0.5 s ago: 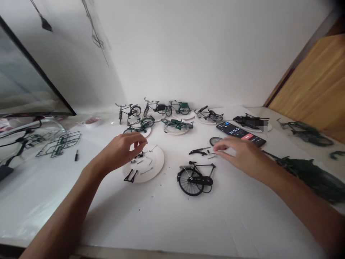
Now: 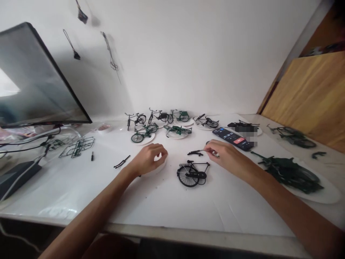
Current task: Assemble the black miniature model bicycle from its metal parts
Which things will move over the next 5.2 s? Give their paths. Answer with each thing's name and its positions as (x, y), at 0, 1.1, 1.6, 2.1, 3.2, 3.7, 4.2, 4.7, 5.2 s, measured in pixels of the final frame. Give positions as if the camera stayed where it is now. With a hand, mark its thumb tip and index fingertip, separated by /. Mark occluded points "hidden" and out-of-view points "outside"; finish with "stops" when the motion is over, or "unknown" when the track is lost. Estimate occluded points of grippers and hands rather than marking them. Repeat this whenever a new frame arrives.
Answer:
thin silver wire stay: hidden hidden hidden hidden (180, 159) (183, 169) (183, 172) (184, 171) (184, 169)
left hand: (166, 156)/(167, 157) outside unknown
right hand: (207, 153)/(205, 156) (201, 161)/(196, 162) (206, 159)/(202, 161) (204, 164)/(199, 165) (192, 156)/(191, 154) (193, 159)/(192, 159) (189, 164)/(187, 166) (190, 166)/(187, 169) (189, 168)/(187, 170)

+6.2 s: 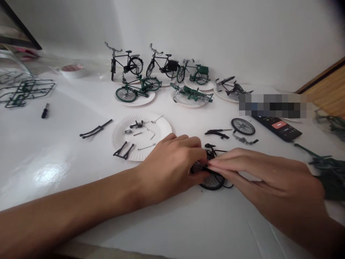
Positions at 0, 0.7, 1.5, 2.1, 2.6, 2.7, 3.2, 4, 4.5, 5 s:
black model bicycle frame with rear wheel: (212, 173) (211, 173) (211, 166) (221, 161) (227, 140) (225, 137) (246, 163) (230, 145) (228, 152) (238, 151)
left hand: (206, 171)/(202, 169) (205, 170)/(201, 167) (201, 187)/(207, 147) (209, 180)/(219, 144) (234, 142)/(226, 139) (230, 140)/(227, 137) (246, 169)/(256, 162) (221, 154)/(250, 155) (230, 184)/(231, 191) (231, 160)/(243, 165)
right hand: (219, 166)/(212, 170) (220, 174)/(208, 170) (219, 180)/(209, 161) (231, 175)/(225, 145) (249, 153)/(254, 122) (251, 153)/(253, 134) (261, 167)/(284, 163) (277, 153)/(237, 152) (248, 166)/(241, 157) (261, 187)/(263, 144)

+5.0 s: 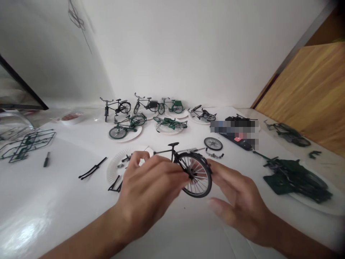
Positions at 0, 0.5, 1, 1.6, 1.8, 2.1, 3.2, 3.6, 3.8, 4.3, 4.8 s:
black model bicycle frame with rear wheel: (189, 171) (157, 160) (157, 165) (161, 179) (162, 180) (165, 187) (185, 186) (184, 168) (186, 164) (182, 195) (177, 190)
left hand: (180, 179)/(185, 181) (161, 150)/(156, 153) (162, 149)/(159, 162) (167, 153)/(159, 168) (168, 153)/(161, 169) (169, 156)/(157, 180) (184, 178)/(180, 185) (158, 142)/(163, 154) (169, 154)/(176, 158) (178, 188)/(185, 181) (172, 175)/(179, 166)
right hand: (205, 193)/(196, 165) (201, 183)/(197, 179) (197, 187)/(193, 183) (196, 194)/(191, 190) (196, 195)/(191, 192) (195, 196)/(191, 192) (189, 178)/(177, 176) (198, 166)/(189, 163) (201, 167)/(193, 159) (199, 188)/(190, 182) (198, 189)/(188, 194)

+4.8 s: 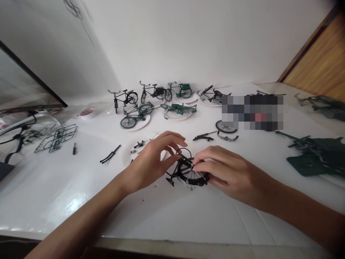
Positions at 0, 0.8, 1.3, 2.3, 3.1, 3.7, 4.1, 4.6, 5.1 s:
black model bicycle frame with rear wheel: (187, 170) (188, 172) (187, 172) (183, 172) (188, 175) (181, 175) (190, 176) (194, 176) (200, 174)
thin silver wire stay: (197, 173) (198, 172) (198, 173) (195, 175) (197, 175) hidden hidden hidden (189, 147)
left hand: (181, 157)/(187, 148) (184, 162)/(195, 155) (181, 167)/(190, 164) (173, 153)/(175, 151) (186, 167)/(194, 166) (185, 162)/(191, 162) (192, 162)/(190, 163) (190, 156)/(189, 161) (190, 153)/(188, 157)
right hand: (208, 169)/(197, 174) (207, 171)/(198, 168) (205, 168)/(201, 175) (206, 170)/(202, 180) (206, 169)/(199, 175) (198, 170)/(195, 169) (199, 155)/(195, 158) (199, 168)/(190, 159) (205, 165)/(196, 156)

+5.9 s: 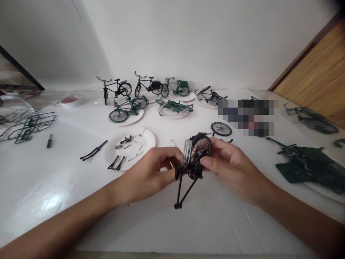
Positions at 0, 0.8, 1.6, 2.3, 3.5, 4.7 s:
black model bicycle frame with rear wheel: (192, 161) (186, 172) (193, 166) (196, 177) (197, 170) (193, 182)
thin silver wire stay: (175, 144) (186, 156) hidden hidden hidden hidden
left hand: (190, 169)/(186, 172) (186, 165)/(186, 168) (187, 169)/(187, 166) (191, 168)/(189, 176) (187, 172)/(187, 167) (184, 159)/(190, 163)
right hand: (200, 158)/(196, 149) (191, 174)/(190, 163) (194, 164)/(196, 155) (201, 169)/(195, 168) (203, 161)/(195, 163) (196, 171)/(189, 175)

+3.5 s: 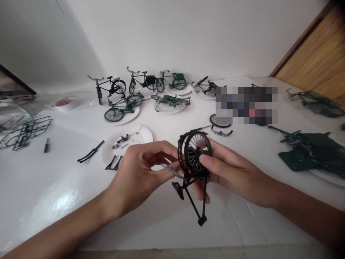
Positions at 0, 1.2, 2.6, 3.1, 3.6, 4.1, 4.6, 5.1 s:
black model bicycle frame with rear wheel: (194, 165) (190, 178) (191, 204) (191, 202) (190, 182) (195, 166) (186, 151) (192, 137)
left hand: (183, 168)/(183, 163) (180, 155)/(186, 158) (185, 195)/(175, 199) (183, 184)/(175, 192) (181, 158)/(180, 167) (194, 178)/(194, 160) (174, 171)/(187, 171) (184, 161)/(185, 139)
right hand: (200, 156)/(191, 158) (193, 166)/(187, 171) (191, 188)/(173, 162) (190, 189)/(174, 164) (191, 173)/(181, 151) (202, 171)/(191, 148) (216, 128)/(194, 132) (206, 133)/(196, 135)

